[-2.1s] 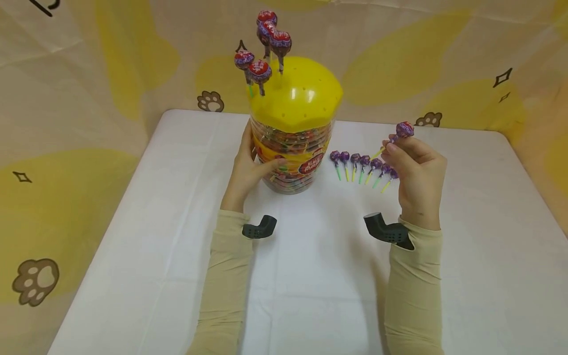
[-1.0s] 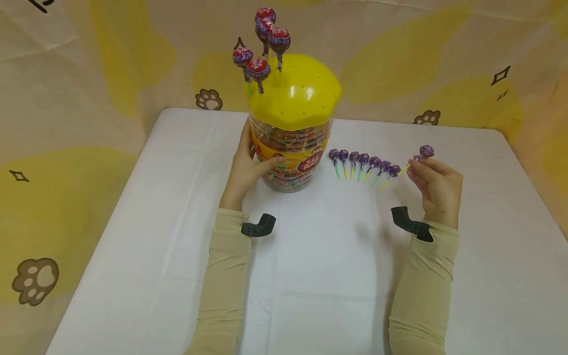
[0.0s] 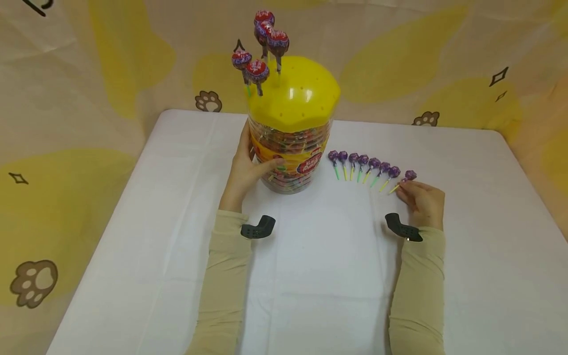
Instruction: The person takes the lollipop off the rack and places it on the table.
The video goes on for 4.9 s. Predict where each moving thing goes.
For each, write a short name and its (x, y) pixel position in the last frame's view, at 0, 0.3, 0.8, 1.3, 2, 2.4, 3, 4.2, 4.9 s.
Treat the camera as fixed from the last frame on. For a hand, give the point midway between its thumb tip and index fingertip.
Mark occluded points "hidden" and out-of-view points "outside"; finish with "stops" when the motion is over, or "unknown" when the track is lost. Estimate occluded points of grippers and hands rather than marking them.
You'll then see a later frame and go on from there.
right hand: (400, 183) (398, 184) (397, 184) (396, 183) (396, 185) (403, 179) (391, 153) (298, 77) (275, 63)

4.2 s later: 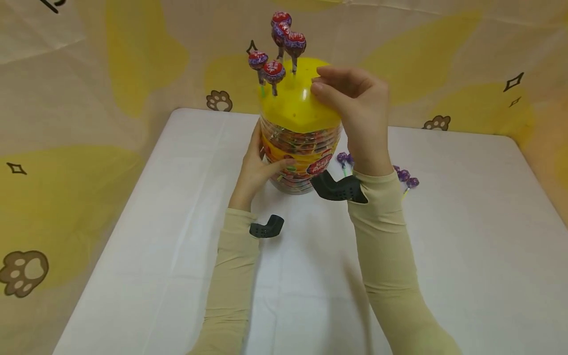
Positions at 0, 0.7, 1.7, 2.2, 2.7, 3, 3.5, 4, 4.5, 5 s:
purple lollipop with yellow stick: (295, 49) (294, 50) (307, 38) (342, 61) (364, 91) (374, 111) (370, 145) (359, 175) (351, 191) (349, 190)
right hand: (313, 78) (291, 64) (295, 54) (325, 75) (347, 104) (358, 125) (361, 157) (356, 183) (351, 197) (351, 199)

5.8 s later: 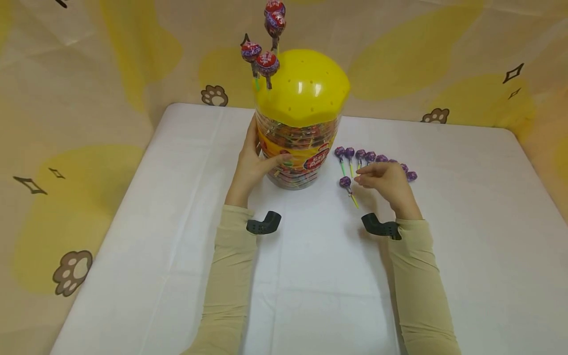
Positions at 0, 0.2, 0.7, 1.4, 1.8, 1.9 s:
right hand: (354, 176) (354, 169) (352, 145) (332, 80) (297, 43) unknown

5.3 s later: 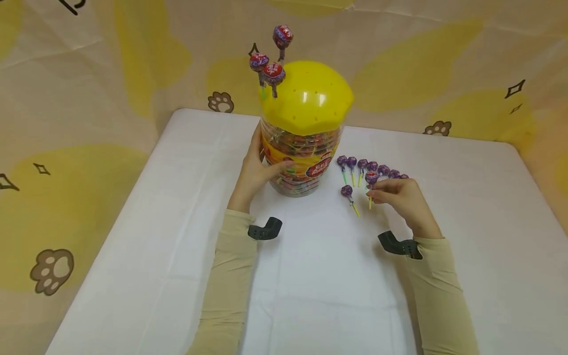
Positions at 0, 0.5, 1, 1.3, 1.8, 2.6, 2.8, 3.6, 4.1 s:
purple lollipop with yellow stick: (372, 182) (364, 194) (360, 196) (360, 196) (360, 195) (359, 195) (359, 195) hidden hidden
right hand: (367, 191) (363, 202) (360, 202) (360, 202) (362, 198) (364, 152) (360, 137) (323, 90) unknown

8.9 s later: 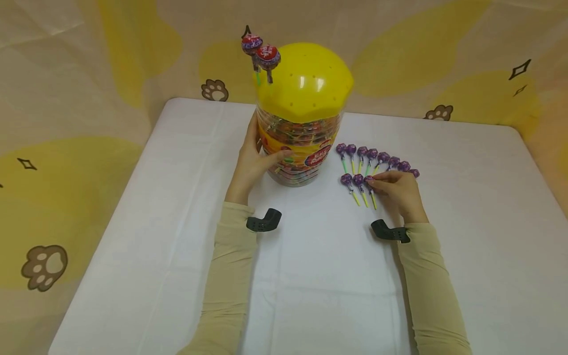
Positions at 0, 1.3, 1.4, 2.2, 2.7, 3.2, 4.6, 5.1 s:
purple lollipop with yellow stick: (268, 61) (268, 61) (268, 61) (268, 61) (268, 61) (271, 59) (380, 159) (397, 176)
right hand: (369, 181) (372, 151) (370, 145) (304, 86) (273, 57) (268, 51) (385, 153) (399, 172)

